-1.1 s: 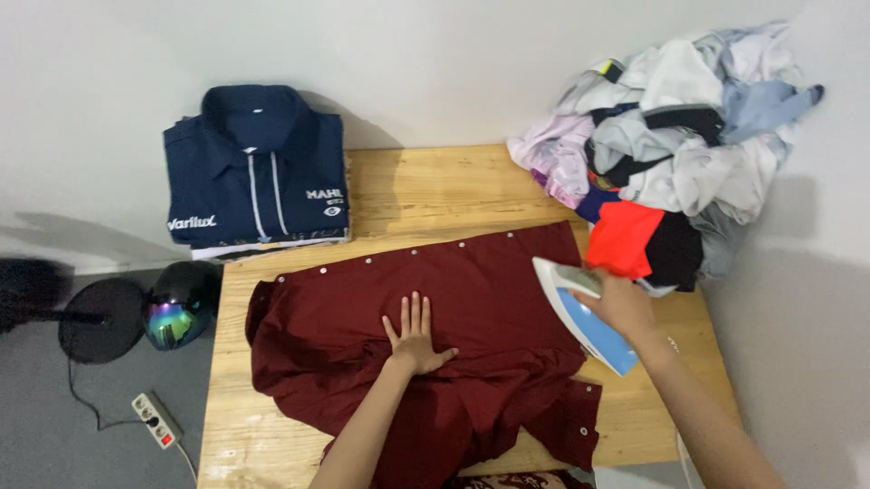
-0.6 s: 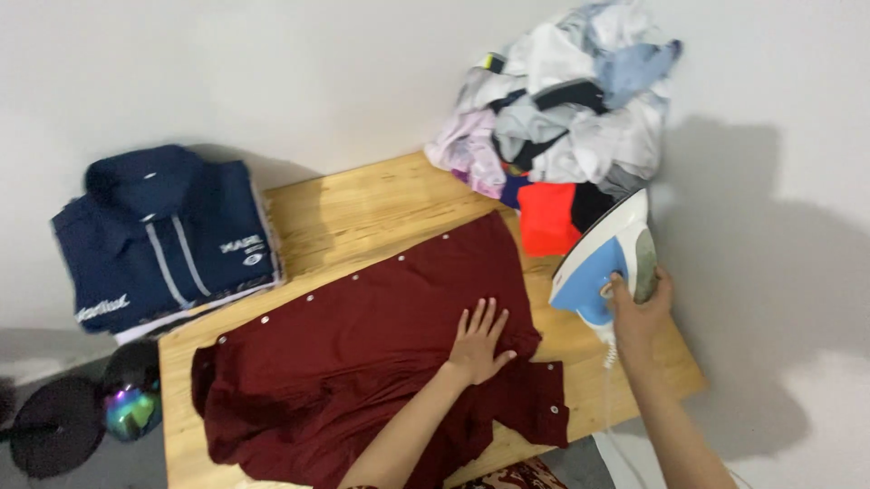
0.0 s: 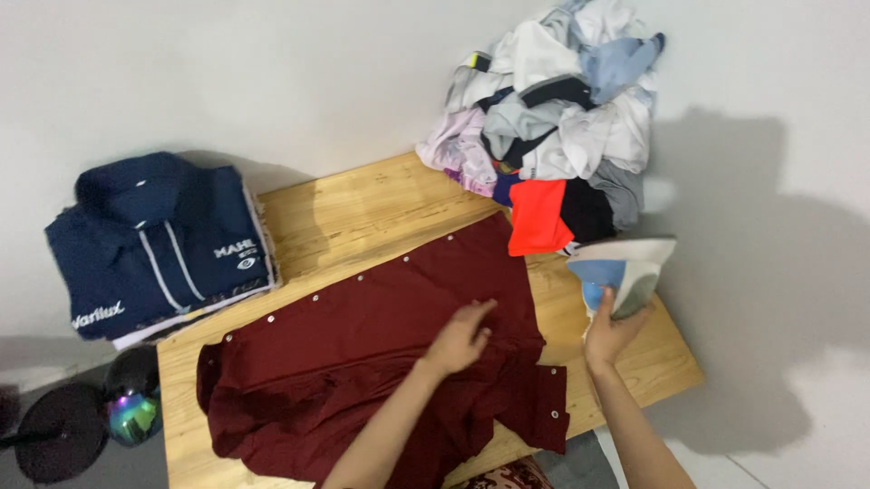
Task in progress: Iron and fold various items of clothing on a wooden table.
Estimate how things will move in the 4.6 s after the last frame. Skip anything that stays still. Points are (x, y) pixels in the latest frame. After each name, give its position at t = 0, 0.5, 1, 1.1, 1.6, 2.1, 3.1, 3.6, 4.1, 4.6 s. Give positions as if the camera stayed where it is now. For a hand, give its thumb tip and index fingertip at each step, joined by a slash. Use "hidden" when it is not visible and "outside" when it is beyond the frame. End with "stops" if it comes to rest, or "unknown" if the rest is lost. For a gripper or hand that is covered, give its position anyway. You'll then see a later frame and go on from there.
blue and white iron: (620, 272) (604, 293) stops
maroon button-up shirt: (374, 360) (384, 375) (400, 377) (387, 354) (402, 324) (396, 324) (420, 298) (380, 306) (390, 323) (397, 333)
left hand: (484, 333)/(491, 301) (284, 355)/(202, 356) (256, 340)/(240, 343) (225, 293)/(230, 291) (281, 353)/(246, 337) (337, 356)/(325, 344) (377, 315)/(363, 308) (360, 243)/(344, 220) (335, 273)/(318, 259) (324, 339)/(327, 331)
right hand: (606, 286)/(649, 289) (494, 298)/(510, 272) (508, 223)/(514, 218) (512, 184)/(517, 179) (473, 296)/(494, 272) (479, 262)/(493, 254) (431, 352)/(445, 315) (450, 421)/(425, 406) (430, 313)/(414, 304) (428, 295)/(430, 278)

